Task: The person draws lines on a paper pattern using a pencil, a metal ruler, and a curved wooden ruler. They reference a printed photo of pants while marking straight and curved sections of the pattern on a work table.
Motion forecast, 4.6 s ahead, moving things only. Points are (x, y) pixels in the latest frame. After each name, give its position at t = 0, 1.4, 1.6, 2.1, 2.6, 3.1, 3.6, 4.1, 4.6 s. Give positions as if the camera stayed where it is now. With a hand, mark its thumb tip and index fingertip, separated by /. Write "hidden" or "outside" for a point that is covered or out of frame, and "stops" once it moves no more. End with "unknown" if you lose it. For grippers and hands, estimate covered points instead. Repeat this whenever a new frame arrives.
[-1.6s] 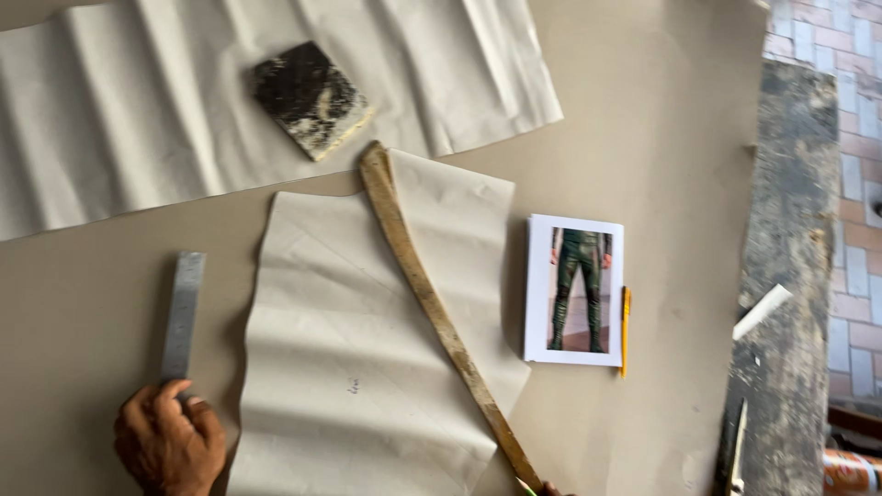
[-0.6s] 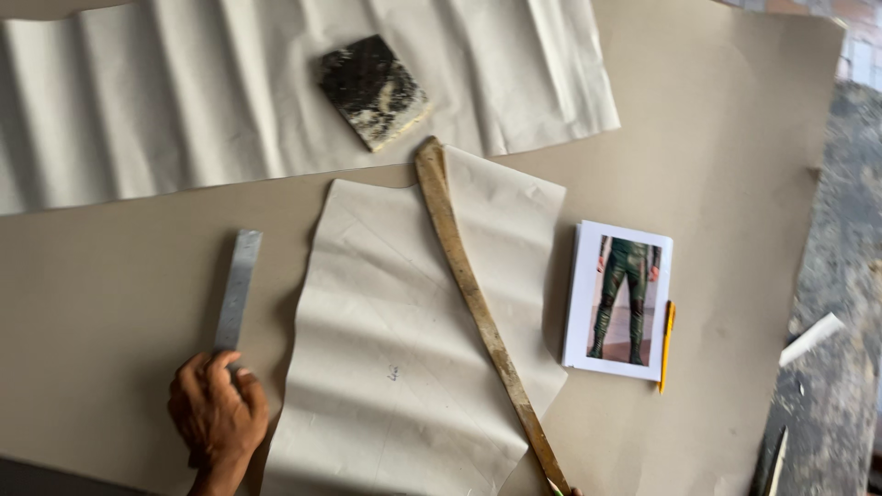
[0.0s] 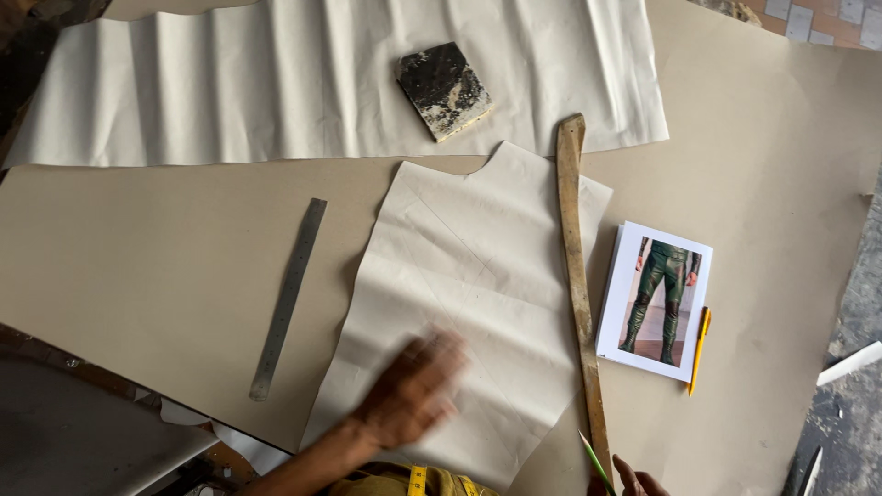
straight metal ruler: (288, 299) (288, 299) (288, 299) (288, 299) (288, 299) (288, 299) (288, 299) (288, 299) (274, 258)
curved wooden ruler: (582, 310) (558, 284) stops
green pencil: (598, 466) (413, 201) (416, 208) (415, 211) (436, 246) (465, 303) (565, 340) (620, 362) (556, 373)
left hand: (453, 409)/(463, 357) (425, 193)/(431, 173) (423, 193)/(431, 172) (423, 193)/(431, 174) (425, 192)/(432, 172) (424, 188)/(430, 171) (431, 188)/(434, 176) (340, 210)/(319, 173) (279, 266)/(260, 257)
right hand: (624, 444)/(611, 437) (391, 213)/(387, 211) (390, 217)/(386, 217) (392, 224)/(388, 223) (409, 258)/(406, 253) (434, 302)/(428, 298) (532, 341)/(524, 347) (568, 348)/(552, 346) (551, 381)/(546, 371)

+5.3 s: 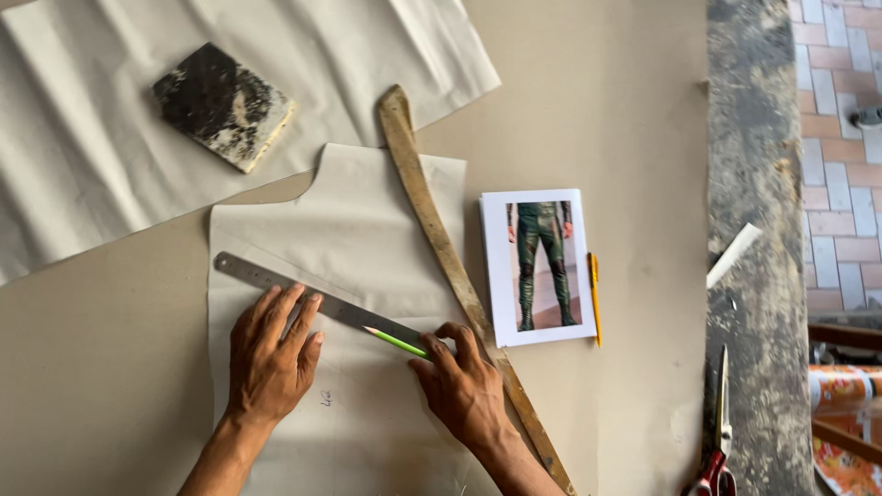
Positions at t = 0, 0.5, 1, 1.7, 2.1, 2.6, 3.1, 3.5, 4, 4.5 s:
straight metal ruler: (332, 309) (334, 298) (329, 301) (327, 296) (328, 296) (323, 294) (327, 294) (325, 279) (327, 287) (318, 291)
green pencil: (405, 346) (417, 334) (408, 343) (413, 344) (411, 346) (406, 348) (406, 355) (445, 366) (457, 313) (324, 239)
left hand: (322, 334)/(316, 294) (320, 337)/(303, 281) (310, 333)/(297, 283) (305, 329)/(299, 281) (304, 329)/(301, 280) (338, 314)/(298, 281) (342, 310)/(296, 272) (346, 294)/(297, 255) (344, 301)/(292, 263) (338, 303)/(285, 266)
right hand: (414, 368)/(424, 337) (421, 353)/(428, 333) (416, 357)/(417, 337) (422, 350)/(421, 330) (419, 353)/(419, 332) (413, 356)/(413, 334) (412, 360)/(413, 337) (454, 369)/(458, 345) (467, 364)/(445, 311) (314, 241)/(308, 231)

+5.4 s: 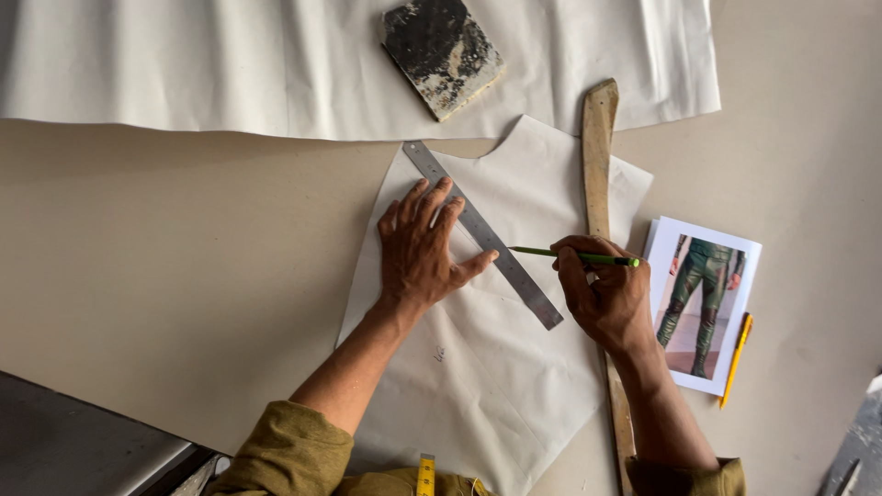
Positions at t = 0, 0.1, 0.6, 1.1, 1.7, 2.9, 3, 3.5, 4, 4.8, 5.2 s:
straight metal ruler: (482, 234) (485, 235) (491, 237) (492, 236) (480, 281) (430, 379) (439, 392) (421, 360) (367, 289) stops
curved wooden ruler: (599, 273) (599, 273) (599, 273) (599, 273) (626, 292) (601, 375) (555, 372) (515, 385) (506, 382) (486, 399) (487, 400)
green pencil: (573, 255) (577, 257) (562, 269) (558, 245) (653, 444) outside outside outside outside outside outside
left hand: (492, 254)/(458, 201) (494, 256)/(460, 203) (499, 254)/(461, 203) (497, 253)/(460, 201) (463, 277)/(451, 238) (475, 381)/(458, 308) (475, 380)/(467, 318) (425, 347)/(455, 309) (458, 360)/(479, 307) (507, 333)/(538, 261) (507, 335)/(540, 262)
right hand: (560, 244)/(553, 241) (566, 249)/(558, 245) (554, 268)/(547, 258) (551, 247)/(543, 239) (638, 451)/(660, 435) outside outside outside outside outside outside

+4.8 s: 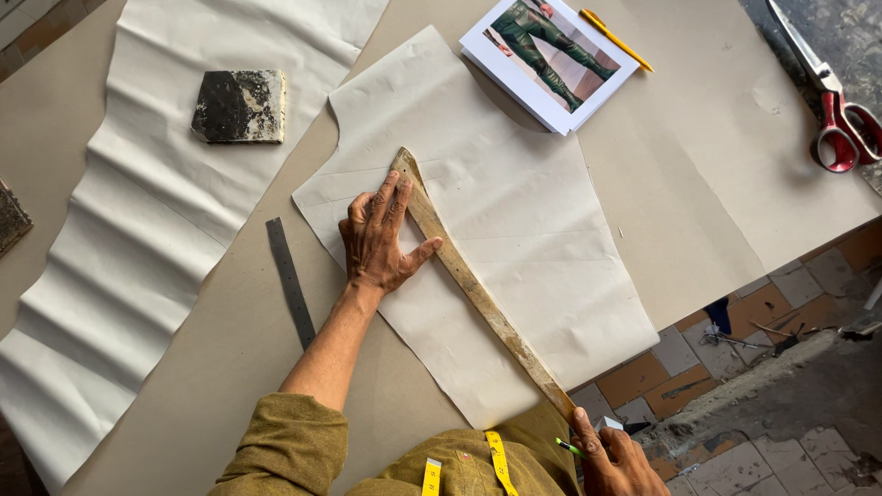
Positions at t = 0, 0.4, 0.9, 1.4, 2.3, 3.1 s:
green pencil: (573, 449) (576, 449) (580, 449) (654, 459) (469, 203) (451, 184)
right hand: (588, 444)/(577, 406) (581, 449)/(576, 407) (588, 443)/(584, 402) (627, 415)/(631, 386) (451, 194)/(446, 196) (435, 179)/(431, 176)

